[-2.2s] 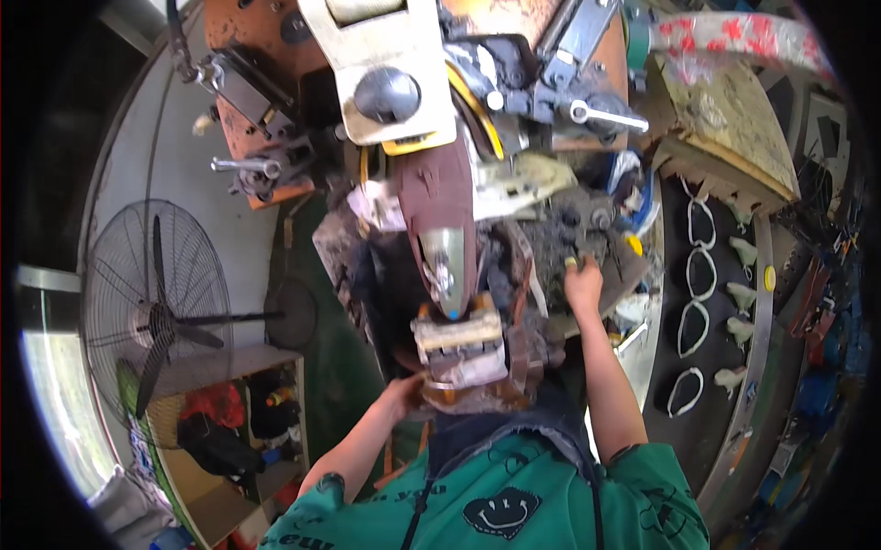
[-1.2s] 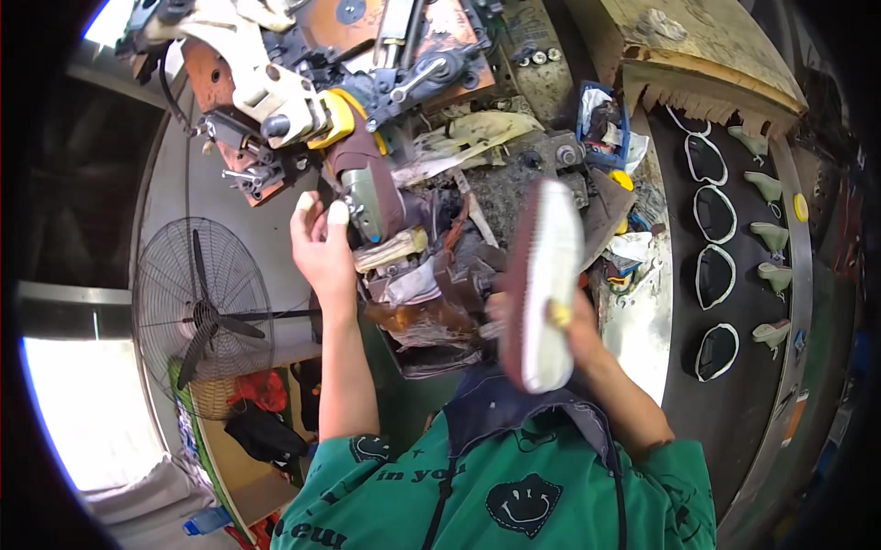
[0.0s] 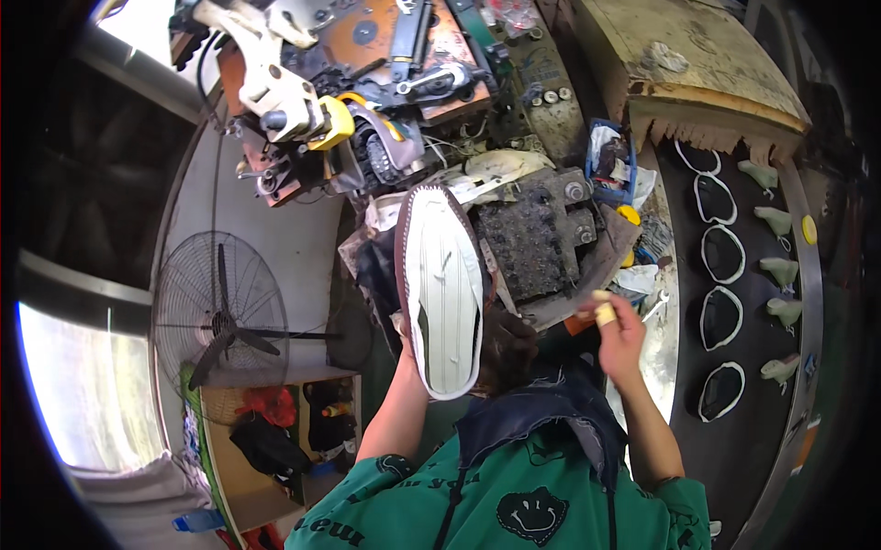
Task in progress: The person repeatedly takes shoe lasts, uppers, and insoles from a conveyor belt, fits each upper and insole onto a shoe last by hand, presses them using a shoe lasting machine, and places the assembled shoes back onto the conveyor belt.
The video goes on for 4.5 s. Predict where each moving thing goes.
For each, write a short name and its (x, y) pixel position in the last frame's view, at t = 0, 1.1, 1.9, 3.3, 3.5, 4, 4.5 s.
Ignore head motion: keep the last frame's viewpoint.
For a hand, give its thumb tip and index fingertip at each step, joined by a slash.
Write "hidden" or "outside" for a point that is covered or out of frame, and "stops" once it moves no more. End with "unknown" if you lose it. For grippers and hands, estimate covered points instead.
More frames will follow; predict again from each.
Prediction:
brown tasseled loafer on a last: (440, 291) (566, 316) (590, 345) (722, 495) stops
black shoe upper with white edge: (721, 392) (721, 392) (721, 392) (691, 458) (708, 482) (710, 392) (642, 319)
green shoe last: (780, 368) (780, 368) (780, 368) (749, 401) (735, 417) (720, 434) (652, 371)
left hand: (400, 312)/(454, 274) (545, 246)/(565, 244) (602, 287)/(606, 299) (721, 386)/(738, 375) (713, 398)/(719, 388) (706, 347)/(703, 350) (637, 258)/(643, 255)
right hand: (604, 309)/(596, 296) (601, 314)/(569, 303) (626, 335)/(600, 329) (657, 454)/(661, 454) (684, 471)/(689, 468) (711, 433)/(710, 422) (648, 375)/(646, 363)

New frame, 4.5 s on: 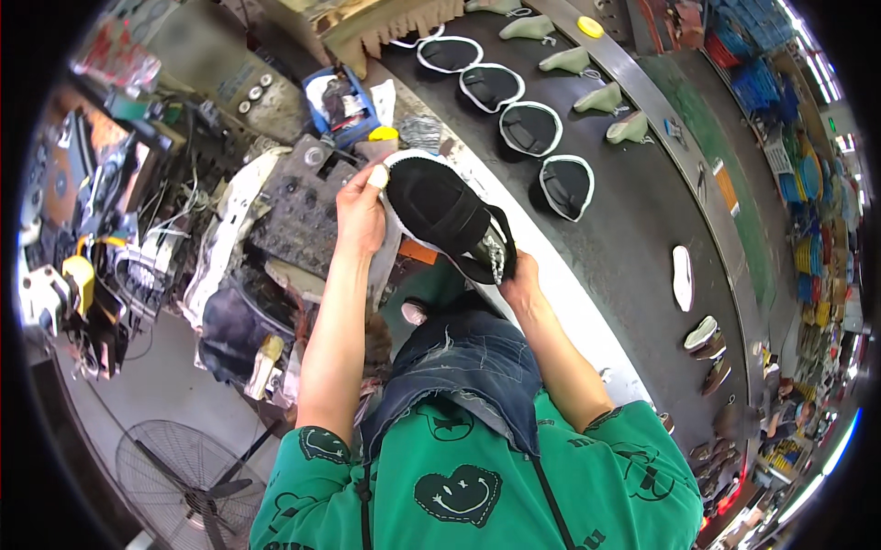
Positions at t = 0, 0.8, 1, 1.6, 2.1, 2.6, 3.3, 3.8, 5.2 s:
black shoe upper with white edge: (443, 213) (358, 199) (348, 200) (269, 246) (208, 307) (177, 282) (175, 278) (184, 278) hidden
green shoe last: (487, 250) (399, 268) (383, 256) (316, 294) (246, 340) (204, 332) (207, 328) (228, 325) hidden
left hand: (384, 169)/(391, 161) (275, 135)/(285, 135) (274, 135)/(285, 135) (192, 218)/(207, 219) (141, 303)/(150, 290) (168, 316)/(173, 303) (170, 316)/(173, 305) (191, 338)/(199, 330) (592, 189)/(590, 189)
right hand: (507, 248)/(494, 241) (426, 209)/(406, 214) (391, 183)/(380, 189) (299, 220)/(291, 229) (217, 262)/(226, 273) (195, 264)/(191, 272) (194, 263)/(193, 274) (217, 259)/(218, 270) (570, 247)/(575, 247)

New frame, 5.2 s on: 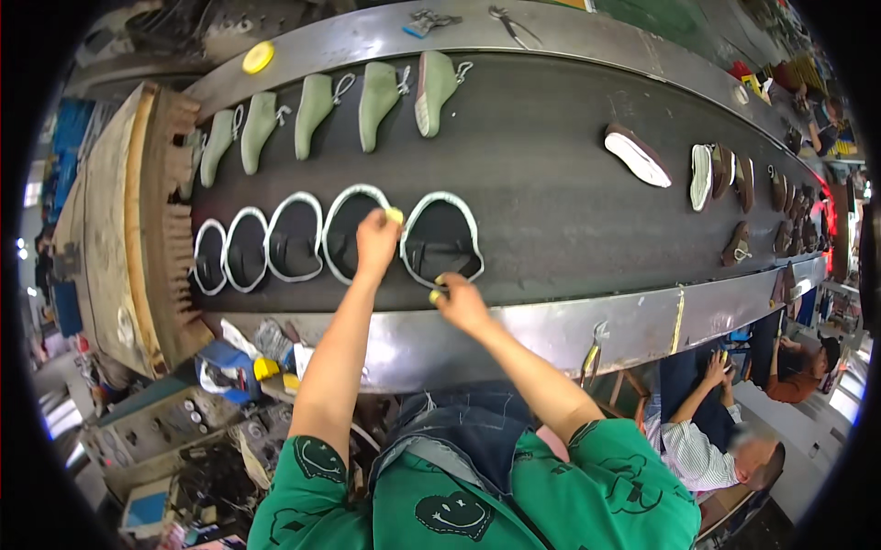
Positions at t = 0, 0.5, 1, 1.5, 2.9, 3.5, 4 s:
black shoe upper with white edge: (440, 241) (513, 255) (424, 272) (337, 375) (261, 490) (257, 511) (268, 493)
green shoe last: (435, 91) (432, 91) (463, 285) (349, 409) (302, 541) outside (290, 528)
left hand: (394, 220)/(395, 217) (426, 137)/(404, 115) (376, 296)/(375, 273) (278, 411)/(282, 404) (219, 511)/(219, 505) (216, 514)/(222, 509) (226, 495)/(230, 491)
right hand: (436, 292)/(443, 280) (507, 304)/(507, 290) (491, 227)/(480, 231) (389, 337)/(374, 335) (261, 486)/(262, 486) (315, 530)/(288, 502) (261, 500)/(262, 501)

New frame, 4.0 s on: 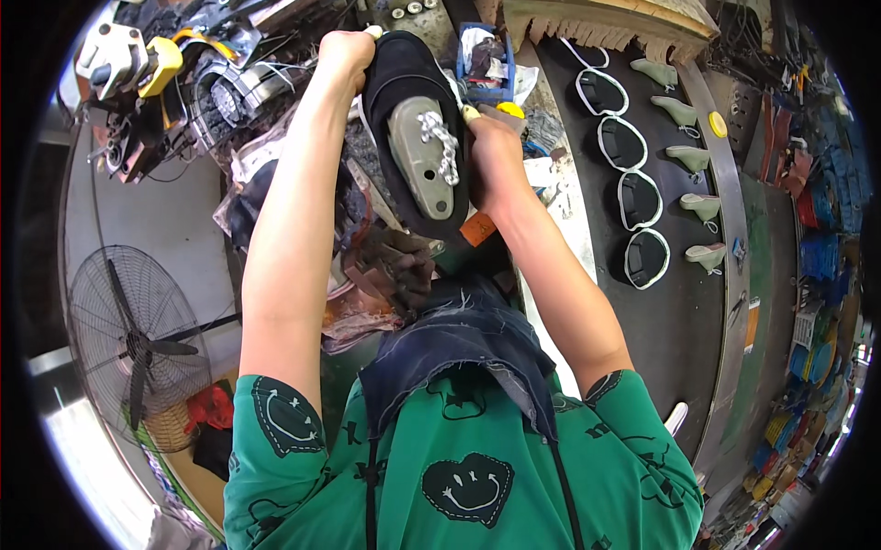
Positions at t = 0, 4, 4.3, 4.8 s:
black shoe upper with white edge: hidden (590, 278) (643, 347) (675, 376)
green shoe last: hidden (587, 291) (642, 353) (686, 370)
black shoe upper with white edge: (644, 258) (644, 258) (644, 258) (637, 306)
green shoe last: (706, 256) (706, 256) (706, 256) (711, 300)
left hand: (374, 31)/(373, 39) (630, 263)/(632, 253) (670, 341)/(674, 326) (690, 300)/(698, 283)
right hand: (465, 110)/(448, 107) (579, 310)/(614, 299) (616, 361)/(626, 366) (622, 311)/(626, 311)

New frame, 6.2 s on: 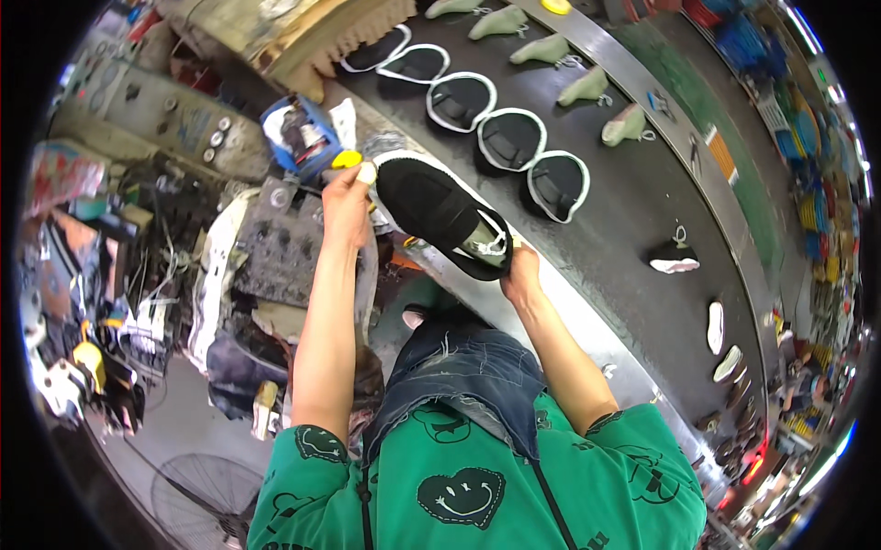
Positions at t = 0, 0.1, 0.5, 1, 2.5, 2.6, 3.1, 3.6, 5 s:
black shoe upper with white edge: hidden hidden hidden hidden hidden hidden hidden (276, 403) (653, 246)
green shoe last: hidden hidden hidden hidden hidden hidden hidden (308, 414) (659, 228)
black shoe upper with white edge: (438, 213) (408, 202) (270, 242) (189, 355) (157, 364) (157, 364) (157, 364) (157, 364) hidden
green shoe last: (482, 241) (452, 247) (298, 293) (215, 401) (175, 408) (175, 408) (175, 408) (175, 408) hidden
black shoe upper with white edge: (556, 186) (556, 186) (556, 186) (556, 186) (556, 186) (556, 186) (556, 186) (556, 186) (589, 263)
green shoe last: (624, 125) (624, 125) (624, 125) (624, 125) (624, 125) (624, 125) (624, 125) (624, 125) (655, 165)
left hand: (369, 169)/(372, 163) (335, 162)/(340, 157) (197, 208)/(206, 210) (145, 370)/(150, 357) (225, 365)/(228, 361) (278, 371)/(277, 371) (307, 426)/(291, 412) (182, 394)/(199, 369) (620, 179)/(625, 153)
right hand: (507, 241)/(499, 233) (481, 238)/(471, 234) (290, 224)/(285, 229) (199, 323)/(199, 333) (215, 307)/(218, 318) (224, 304)/(227, 314) (220, 328)/(226, 339) (272, 424)/(250, 390) (581, 285)/(591, 282)

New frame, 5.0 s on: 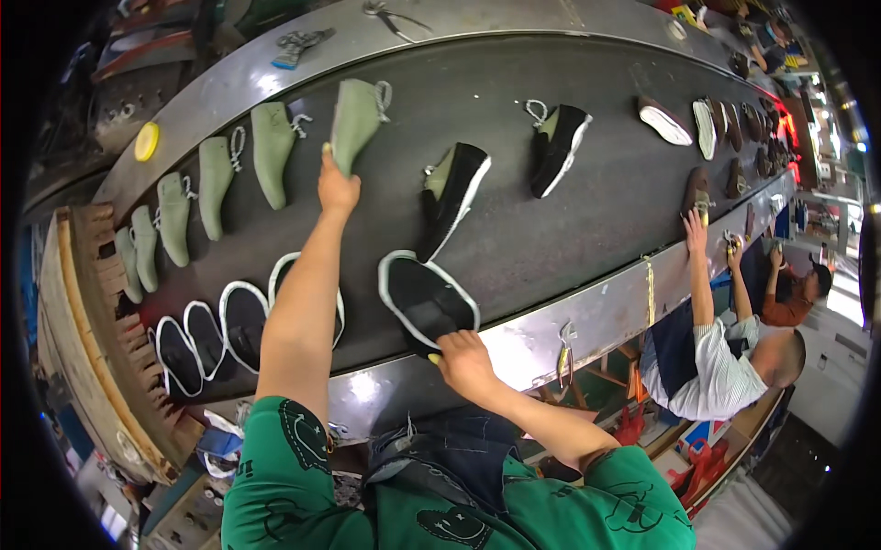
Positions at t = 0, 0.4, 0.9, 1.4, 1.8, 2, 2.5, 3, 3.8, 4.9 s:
black shoe upper with white edge: (428, 300) (372, 402) (307, 453) (289, 499) (289, 525) (308, 549) outside outside stops
green shoe last: (354, 121) (340, 297) (339, 465) (329, 516) (325, 543) outside outside outside outside outside
left hand: (355, 178)/(326, 151) (335, 328)/(325, 300) (270, 464)/(272, 453) (249, 521)/(246, 513) (246, 531)/(249, 524) outside outside outside outside (423, 535)/(420, 537)
right hand: (435, 357)/(439, 343) (413, 356)/(411, 354) (353, 380)/(341, 384) (323, 446)/(316, 450) (281, 523)/(286, 522) (296, 544)/(300, 541) outside outside outside outside

